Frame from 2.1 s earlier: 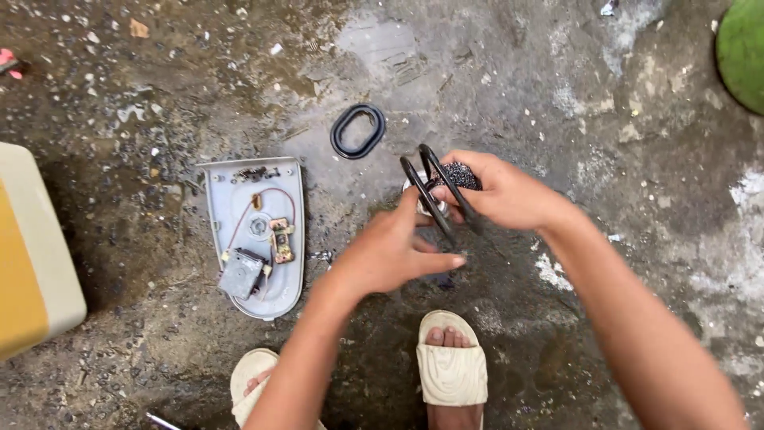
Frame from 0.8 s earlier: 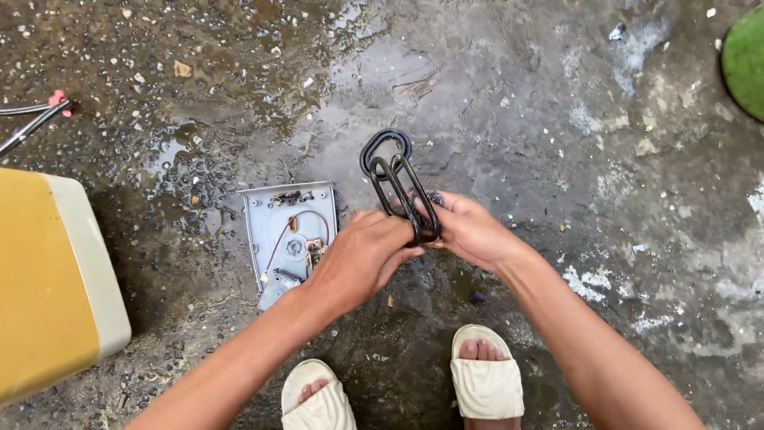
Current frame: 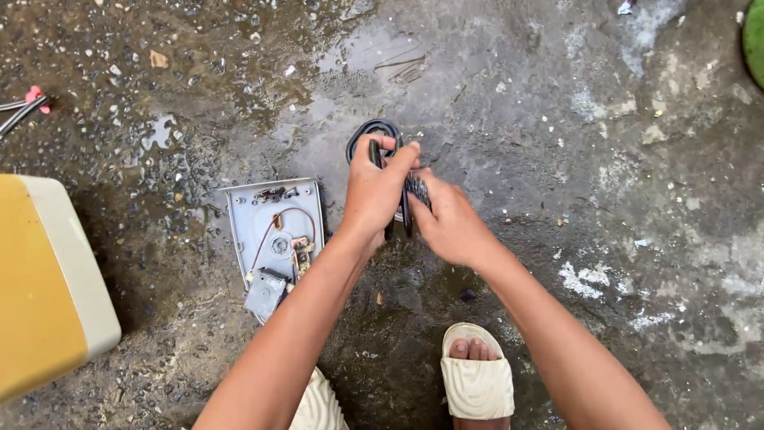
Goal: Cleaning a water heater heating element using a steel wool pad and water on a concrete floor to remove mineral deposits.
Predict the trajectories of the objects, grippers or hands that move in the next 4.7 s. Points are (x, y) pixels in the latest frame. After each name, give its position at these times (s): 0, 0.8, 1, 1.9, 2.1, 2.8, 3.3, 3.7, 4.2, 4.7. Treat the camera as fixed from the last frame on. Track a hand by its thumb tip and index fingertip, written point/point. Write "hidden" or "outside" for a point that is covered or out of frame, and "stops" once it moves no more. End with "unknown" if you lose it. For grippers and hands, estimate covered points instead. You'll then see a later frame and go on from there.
black looped heating element: (392, 189) (384, 183) (383, 188) (393, 203) (378, 208) (446, 167) (441, 125) (453, 140) (458, 128) (448, 128)
steel wool pad: (417, 190) (402, 166) (402, 183) (398, 150) (457, 91) (510, 144) (459, 141) hidden hidden hidden
left hand: (416, 148)/(398, 146) (395, 127)/(381, 137) (396, 130)/(385, 139) (400, 151)/(385, 153) (381, 157)/(370, 162) (452, 187)/(413, 170) (456, 161)/(433, 157) (449, 184)/(440, 165) (452, 172)/(439, 152) (446, 171)/(438, 146)
right hand: (410, 198)/(401, 195) (392, 172)/(393, 199) (394, 185)/(398, 214) (400, 152)/(418, 153) (435, 97)/(467, 98) (508, 141)/(487, 130) (456, 139)/(436, 104) (457, 129)/(430, 100) (457, 143)/(432, 116) (456, 124)/(434, 98)

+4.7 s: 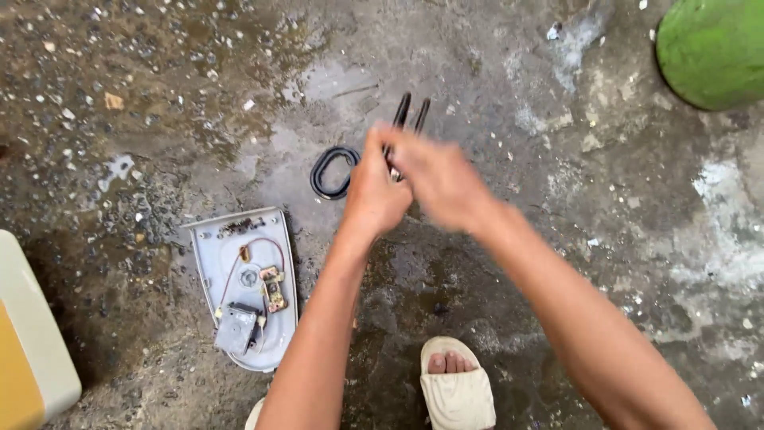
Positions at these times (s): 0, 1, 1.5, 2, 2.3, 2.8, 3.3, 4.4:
black looped heating element: (403, 139) (412, 168) (406, 148) (412, 105) (403, 137) (412, 145) (413, 141) (424, 138)
steel wool pad: hidden hidden (453, 126) (461, 62) (448, 82) (429, 130) (432, 124) (441, 93)
left hand: (405, 177)/(395, 155) (411, 206)/(396, 189) (426, 213)/(425, 172) (389, 130)/(380, 97) (403, 174)/(379, 166) (408, 147)/(396, 135) (426, 173)/(414, 125) (426, 167)/(401, 128)
right hand: (408, 133)/(386, 111) (434, 95)/(421, 68) (434, 139)/(441, 104) (454, 65)/(450, 32) (443, 104)/(444, 65) (427, 137)/(439, 112) (425, 142)/(437, 123) (445, 115)/(442, 96)

